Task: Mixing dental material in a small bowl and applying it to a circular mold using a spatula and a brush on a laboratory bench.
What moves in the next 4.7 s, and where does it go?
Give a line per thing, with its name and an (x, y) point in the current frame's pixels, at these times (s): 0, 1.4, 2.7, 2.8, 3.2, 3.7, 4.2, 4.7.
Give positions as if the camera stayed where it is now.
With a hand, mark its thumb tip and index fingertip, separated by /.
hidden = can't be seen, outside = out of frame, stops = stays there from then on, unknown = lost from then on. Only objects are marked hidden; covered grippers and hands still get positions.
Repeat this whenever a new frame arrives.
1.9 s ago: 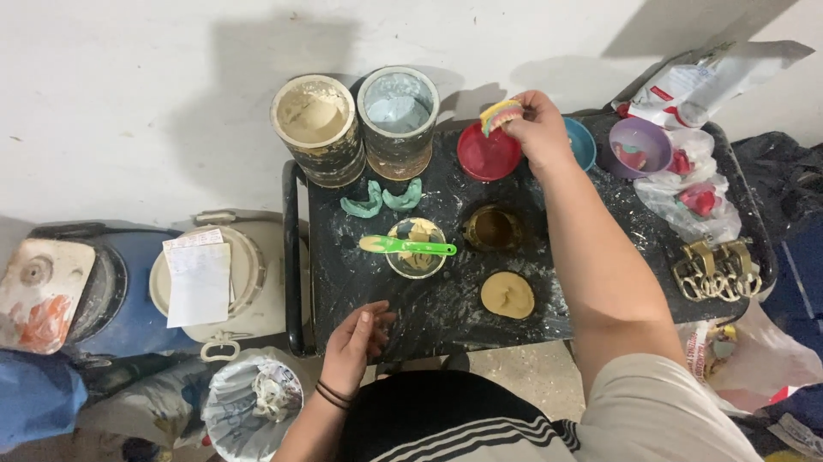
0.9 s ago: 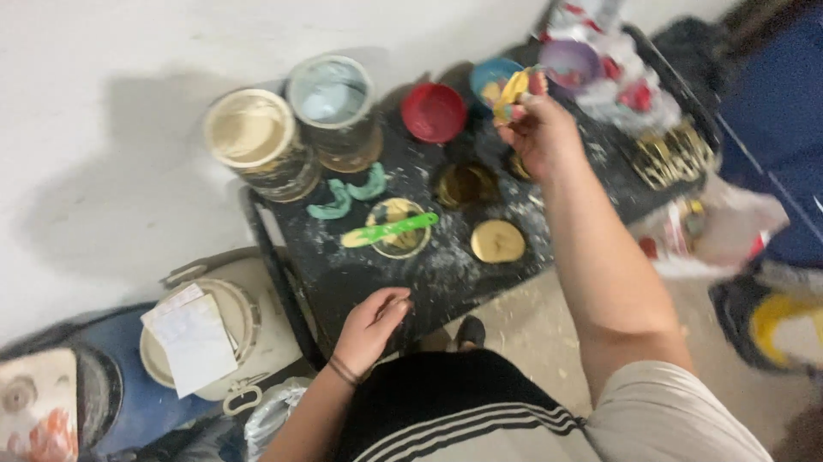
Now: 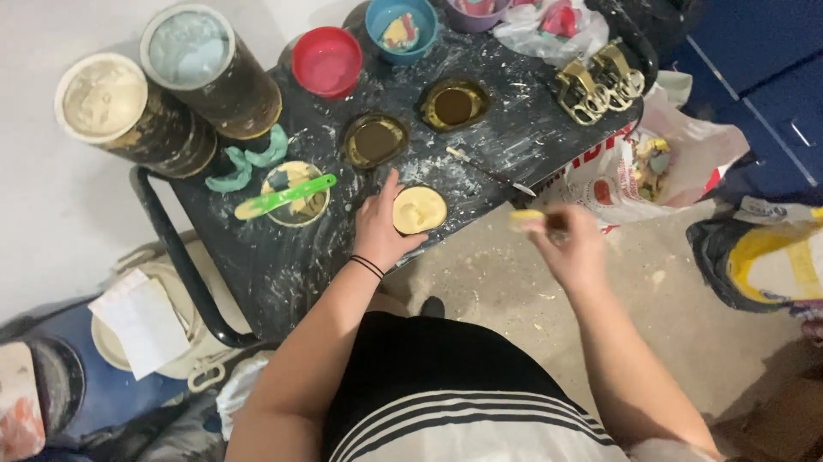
dental cast with pink wax denture: (531, 221) (418, 209) (419, 209) (418, 209) (418, 207) (405, 198) stops
round flask mold filled with yellow plaster: (419, 210) (417, 207) (417, 207) (417, 207) (417, 206) (406, 198) stops
left hand: (423, 236)/(391, 170) (415, 246)/(404, 208) (413, 245)/(395, 207) (417, 250)/(403, 211) (416, 249)/(369, 198) (421, 252)/(368, 152) (401, 231)/(375, 162) (396, 229)/(394, 201)
right hand: (530, 232)/(545, 216) (443, 210)/(435, 200) (446, 203)/(440, 194) (442, 206)/(434, 197) (452, 194)/(442, 172) (467, 190)/(463, 182) (449, 177)/(444, 169) (436, 186)/(426, 179)

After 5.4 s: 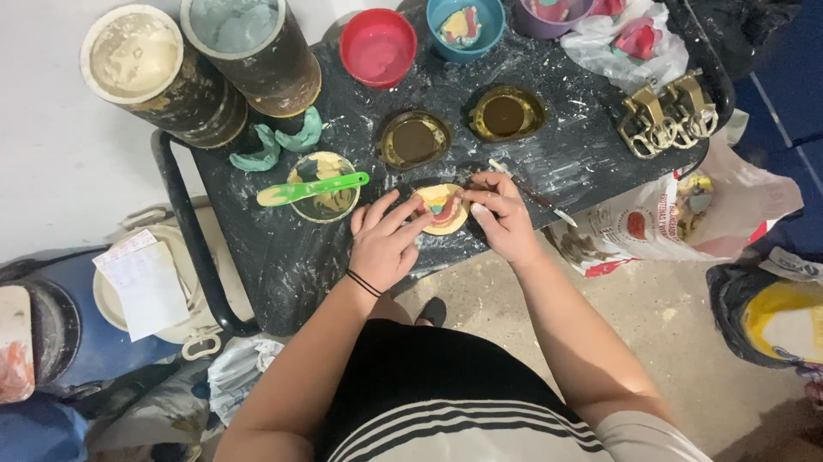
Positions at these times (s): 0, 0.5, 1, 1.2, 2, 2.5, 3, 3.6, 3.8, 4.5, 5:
thin metal spatula with dark handle: (532, 194) (532, 194) (532, 194) (534, 182) (503, 211) (493, 230) (457, 257) (354, 239) (309, 231) (476, 236) (450, 254)
left hand: (409, 236)/(431, 216) (405, 235)/(432, 216) (407, 237)/(431, 212) (411, 238)/(435, 215) (432, 243)/(422, 189) (444, 240)/(425, 171) (422, 258)/(408, 192) (335, 213)/(323, 139) (347, 217)/(324, 137) (440, 237)/(440, 170) (427, 264)/(423, 195)
right hand: (475, 204)/(464, 191) (474, 205)/(462, 192) (511, 185)/(508, 163) (540, 202)/(537, 182) (505, 217)/(500, 206) (503, 234)/(497, 224) (472, 259)/(469, 248) (362, 218)/(363, 217) (403, 215)/(402, 220) (493, 245)/(488, 232) (473, 263)/(469, 250)

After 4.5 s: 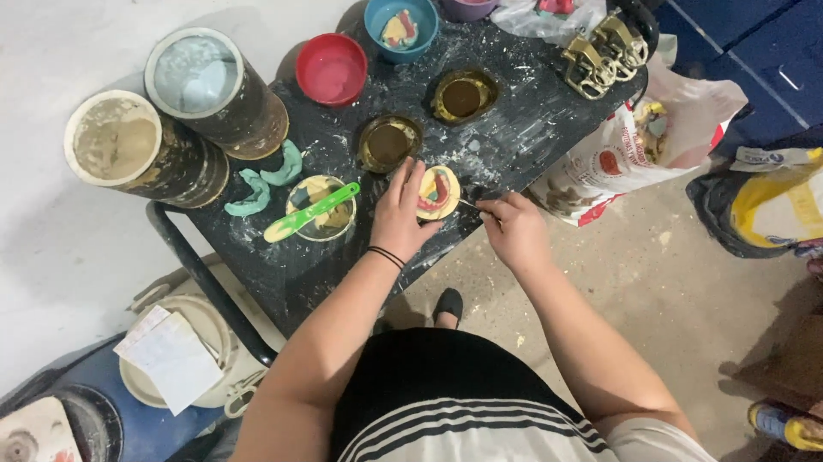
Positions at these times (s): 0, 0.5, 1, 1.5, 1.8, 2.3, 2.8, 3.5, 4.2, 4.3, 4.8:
thin metal spatula with dark handle: (473, 205) (451, 229) (447, 201) (441, 160) (484, 173) (472, 229) (469, 233) (478, 222) (469, 222) stops
left hand: (438, 223)/(422, 162) (435, 251)/(413, 188) (353, 231)/(309, 164) (447, 239)/(412, 175) (420, 226)/(402, 162) (426, 236)/(424, 208) (414, 234)/(427, 205) stops
right hand: (488, 215)/(480, 205) (475, 237)/(468, 226) (366, 224)/(366, 223) (484, 151)/(467, 163) (483, 172)/(473, 189) (464, 206)/(443, 196) (470, 217)/(440, 200) (470, 204)/(441, 189) (473, 216)/(443, 195) stops

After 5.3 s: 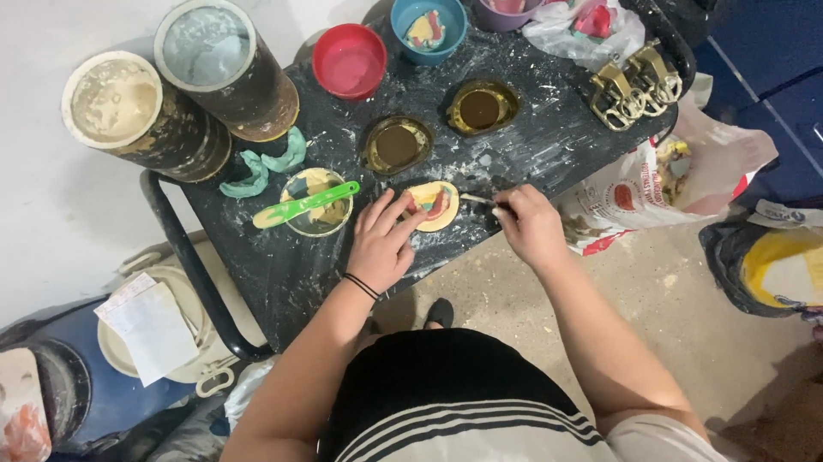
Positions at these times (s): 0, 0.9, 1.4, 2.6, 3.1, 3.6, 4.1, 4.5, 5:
thin metal spatula with dark handle: (489, 201) (476, 215) (464, 235) (481, 218) (482, 226) (458, 250) (346, 220) (410, 194) (456, 239)
left hand: (405, 242)/(425, 215) (419, 244)/(425, 199) (435, 243)/(422, 187) (417, 251)/(424, 190) (446, 241)/(436, 182) (430, 264)/(419, 202) (354, 244)/(317, 162) (357, 239)/(324, 167) (400, 293)/(405, 265)
right hand: (498, 211)/(498, 201) (490, 224)/(478, 212) (478, 250)/(473, 238) (488, 236)/(487, 220) (492, 243)/(487, 227) (466, 265)/(462, 251) (361, 230)/(360, 225) (435, 213)/(428, 198) (466, 251)/(464, 241)

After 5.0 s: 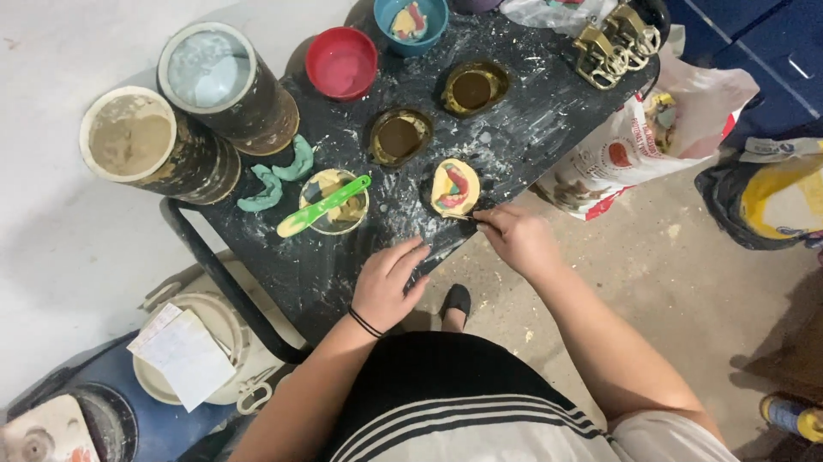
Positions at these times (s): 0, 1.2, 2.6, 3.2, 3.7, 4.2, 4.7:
dental cast with pink wax denture: (453, 186) (453, 186) (453, 193) (459, 191) (471, 191) stops
round flask mold filled with yellow plaster: (454, 189) (454, 189) (453, 194) (458, 192) (472, 193) stops
thin metal spatula with dark handle: (471, 218) (495, 204) (504, 189) (494, 183) (512, 212) (492, 208) (479, 225)
left hand: (427, 276)/(429, 248) (431, 282)/(434, 263) (472, 263)/(422, 181) (444, 215)/(440, 154) (473, 221)/(455, 169) (451, 246)/(435, 192) (436, 269)/(424, 221)
right hand: (483, 228)/(479, 218) (504, 209)/(501, 201) (504, 178)/(494, 180) (507, 191)/(504, 183) (521, 228)/(516, 215) (501, 225)/(497, 212) (491, 239)/(485, 229)

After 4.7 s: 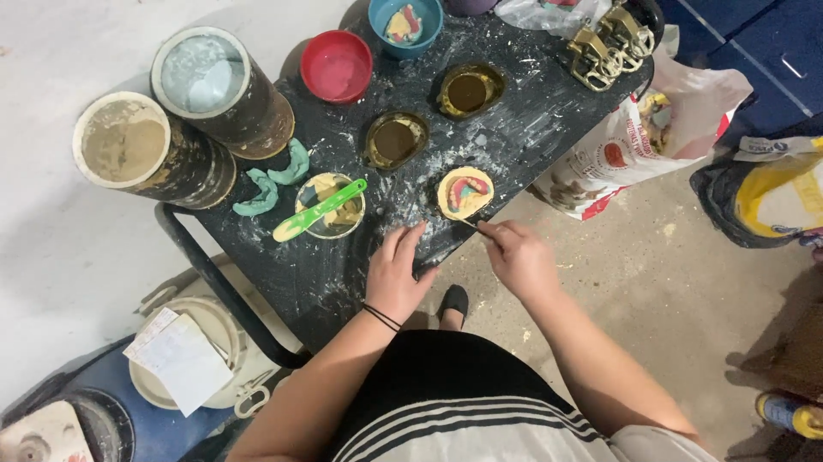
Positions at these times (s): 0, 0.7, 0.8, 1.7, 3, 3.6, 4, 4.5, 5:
thin metal spatula with dark handle: (476, 227) (482, 221) (477, 225) (498, 212) (357, 224) (498, 208) (488, 207) stops
left hand: (434, 271)/(421, 224) (433, 276)/(425, 233) (434, 276)/(427, 234) (435, 277)/(427, 237) (346, 247)/(306, 171) (389, 286)/(360, 236) (417, 304)/(411, 261) (417, 301)/(412, 263) (390, 289)/(381, 257)
right hand: (488, 242)/(482, 231) (497, 235)/(490, 224) (491, 237)/(486, 227) (513, 224)/(505, 211) (367, 223)/(370, 219) (509, 220)/(507, 208) (499, 218)/(497, 209) stops

